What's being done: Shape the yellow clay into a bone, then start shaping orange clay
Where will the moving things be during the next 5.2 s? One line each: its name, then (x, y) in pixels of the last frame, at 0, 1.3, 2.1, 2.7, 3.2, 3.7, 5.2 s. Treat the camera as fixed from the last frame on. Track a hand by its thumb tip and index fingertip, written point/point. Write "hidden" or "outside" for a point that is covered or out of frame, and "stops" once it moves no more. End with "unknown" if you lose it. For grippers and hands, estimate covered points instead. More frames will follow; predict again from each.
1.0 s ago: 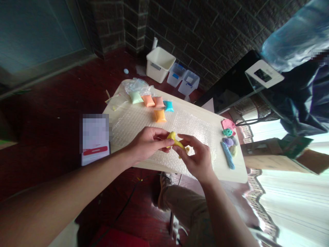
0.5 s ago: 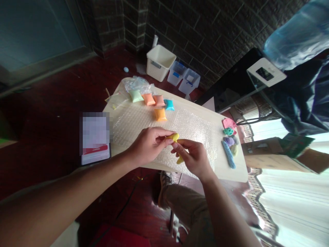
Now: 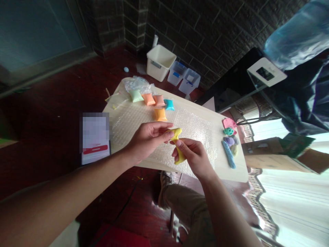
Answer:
yellow clay piece: (177, 143) (177, 142) (172, 133) (171, 132) (171, 133) (173, 138) (170, 133)
left hand: (177, 133)/(176, 125) (181, 140)/(179, 143) (180, 139)/(178, 134) (180, 142)/(178, 135) (181, 143)/(177, 137) (181, 146)/(178, 139) (180, 143)/(176, 133)
right hand: (176, 141)/(169, 146) (179, 140)/(174, 148) (171, 144)/(171, 143) (176, 143)/(177, 142) stops

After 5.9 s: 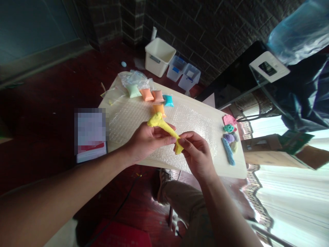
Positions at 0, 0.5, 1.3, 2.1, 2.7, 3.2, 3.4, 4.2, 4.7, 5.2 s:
yellow clay piece: (168, 129) (169, 130) (168, 128) (167, 129) (168, 128) (166, 129) (165, 128) (166, 131) (162, 127) (158, 122)
left hand: (180, 143)/(174, 130) (181, 145)/(174, 132) (178, 140)/(174, 130) (180, 145)/(174, 131) (178, 142)/(175, 131) (177, 138)/(173, 131) (176, 138)/(172, 130) (179, 147)/(173, 132) (176, 141)/(170, 131) (167, 126)/(166, 126)
right hand: (179, 140)/(181, 140) (179, 139)/(180, 142) (179, 144)/(181, 138) (181, 140)/(181, 141) (180, 139)/(180, 140) (179, 141)/(180, 137) (178, 139)/(179, 137) (176, 140)/(179, 143) (175, 143)/(172, 140) (165, 139)/(166, 131)

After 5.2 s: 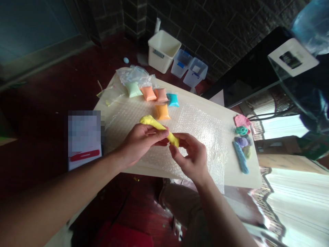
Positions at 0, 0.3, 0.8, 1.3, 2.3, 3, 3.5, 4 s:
yellow clay piece: (160, 128) (167, 129) (165, 128) (167, 129) (169, 136) (168, 141) (170, 149) (172, 144)
right hand: (169, 147)/(170, 137) (180, 138)/(170, 141) (172, 139)/(169, 138) (171, 139)/(168, 142) (170, 138)/(164, 147) (166, 141)/(163, 147) (169, 140)/(164, 143) (170, 136)/(165, 137)

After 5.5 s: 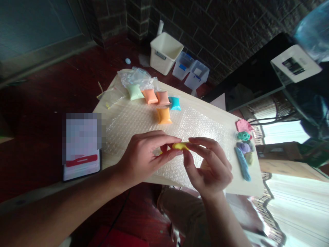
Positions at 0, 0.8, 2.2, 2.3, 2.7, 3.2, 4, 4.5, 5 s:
yellow clay piece: (178, 146) (177, 145) (195, 160) (189, 158) (173, 150) (171, 136) (176, 134) (176, 131) (175, 135)
left hand: (183, 151)/(182, 143) (182, 150)/(183, 144) (193, 159)/(185, 153) (184, 155)/(179, 151) (160, 136)/(163, 142) (160, 127)/(161, 125) (164, 126)/(162, 120) (166, 127)/(163, 124) (169, 130)/(165, 121)
right hand: (187, 151)/(185, 146) (182, 155)/(180, 147) (232, 149)/(208, 142) (218, 147)/(198, 142) (193, 136)/(186, 146) (186, 138)/(182, 133) (189, 136)/(191, 130) (190, 136)/(194, 124) (183, 141)/(183, 130)

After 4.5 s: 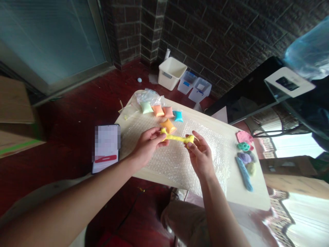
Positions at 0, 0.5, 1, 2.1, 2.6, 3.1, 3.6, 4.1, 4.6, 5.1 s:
yellow clay piece: (177, 139) (176, 142) (174, 149) (182, 149) (180, 148) (186, 148) (184, 147) (184, 148) (181, 148) (174, 161)
left hand: (169, 135)/(167, 133) (171, 138)/(169, 131) (177, 146)/(173, 137) (185, 155)/(184, 148) (183, 150)/(178, 135) (185, 152)/(186, 144) (182, 148)/(182, 144) (180, 151)/(183, 146) stops
right hand: (188, 143)/(192, 134) (182, 147)/(183, 138) (174, 153)/(171, 150) (185, 153)/(186, 149) (188, 151)/(185, 149) (182, 150)/(186, 146) (184, 151)/(186, 146) (184, 152)/(184, 148) (188, 149)/(187, 145) (184, 148)/(183, 147)

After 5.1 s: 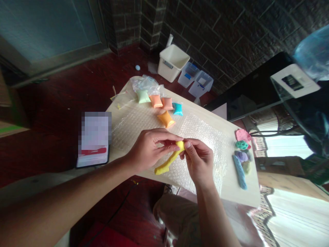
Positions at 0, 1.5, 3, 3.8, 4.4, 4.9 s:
yellow clay piece: (172, 157) (180, 145) (177, 148) (176, 156) (176, 150) (175, 152)
right hand: (185, 144)/(183, 143) (183, 148)/(186, 144) (179, 149)/(183, 141) (182, 149)/(184, 142) (181, 149)/(183, 142) (180, 151)/(181, 145)

